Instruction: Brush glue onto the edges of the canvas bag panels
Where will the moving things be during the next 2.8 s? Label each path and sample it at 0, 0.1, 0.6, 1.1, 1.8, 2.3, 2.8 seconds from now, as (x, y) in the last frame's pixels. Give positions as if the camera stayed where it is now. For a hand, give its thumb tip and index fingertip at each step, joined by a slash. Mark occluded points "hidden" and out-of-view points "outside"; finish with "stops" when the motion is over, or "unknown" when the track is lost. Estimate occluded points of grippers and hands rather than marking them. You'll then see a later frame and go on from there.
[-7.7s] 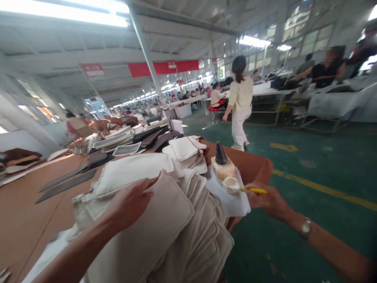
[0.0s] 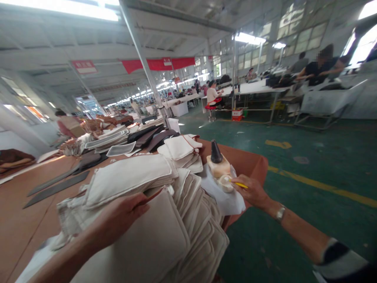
yellow-handled glue brush: (237, 184) (235, 188) (242, 179) (199, 186) (205, 216) hidden hidden
brown-trimmed canvas bag panel: (138, 244) (142, 243) (142, 262) outside outside (133, 247) (127, 271)
left hand: (149, 204)/(144, 211) (150, 204)/(149, 209) (150, 221)/(151, 224) (154, 241)/(160, 239) (144, 262)/(148, 255) (79, 160)/(107, 184) (142, 206)/(136, 213)
right hand: (233, 185)/(229, 182) (235, 191)/(230, 189) (239, 173)/(239, 178) (198, 177)/(200, 184) (198, 196)/(202, 199) unknown

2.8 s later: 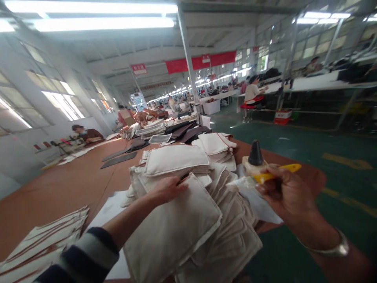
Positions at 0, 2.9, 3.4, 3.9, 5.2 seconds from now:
yellow-handled glue brush: hidden hidden hidden (331, 201) (242, 174)
brown-trimmed canvas bag panel: (176, 160) (176, 160) (180, 159) (178, 190) (189, 236)
left hand: (187, 185)/(180, 189) (82, 191)/(83, 180) (180, 146)/(176, 148) (182, 161)/(177, 168) (204, 201)/(205, 201)

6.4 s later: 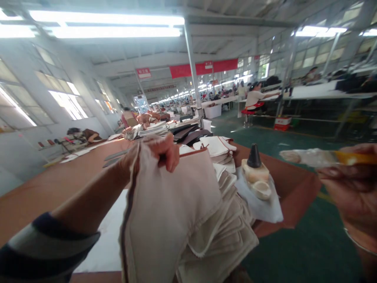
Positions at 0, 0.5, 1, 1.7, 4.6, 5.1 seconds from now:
yellow-handled glue brush: hidden (261, 182) (265, 189) (252, 187) (276, 188) (284, 190)
brown-trimmed canvas bag panel: (168, 204) (193, 234) (192, 237) (200, 239) hidden hidden
brown-trimmed canvas bag panel: (175, 169) (175, 169) (175, 169) (175, 169) (172, 180) (190, 212)
left hand: (171, 134)/(167, 158) (197, 196)/(193, 191) (211, 203)/(212, 184) (216, 208)/(213, 213) (188, 151)/(181, 152) (202, 179)/(200, 183)

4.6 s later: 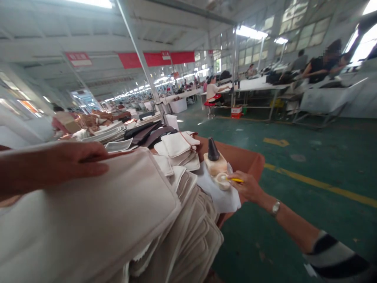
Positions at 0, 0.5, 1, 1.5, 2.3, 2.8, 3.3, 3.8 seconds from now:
yellow-handled glue brush: (232, 179) (238, 181) (199, 191) (201, 181) (230, 197) (230, 200) (229, 203) (227, 225)
brown-trimmed canvas bag panel: (94, 220) (137, 250) (149, 262) (147, 272) (122, 278) (113, 261) outside outside
left hand: (117, 169)/(110, 171) (149, 199)/(150, 203) (155, 220)/(160, 216) (153, 229)/(162, 222) (143, 227)/(141, 224) (87, 189)/(95, 217) (141, 224)/(139, 216) (168, 279)/(167, 281)
right hand: (229, 181)/(225, 179) (236, 180)/(236, 181) (201, 177)/(202, 182) (201, 174)/(201, 181) (227, 182)/(230, 188) unknown

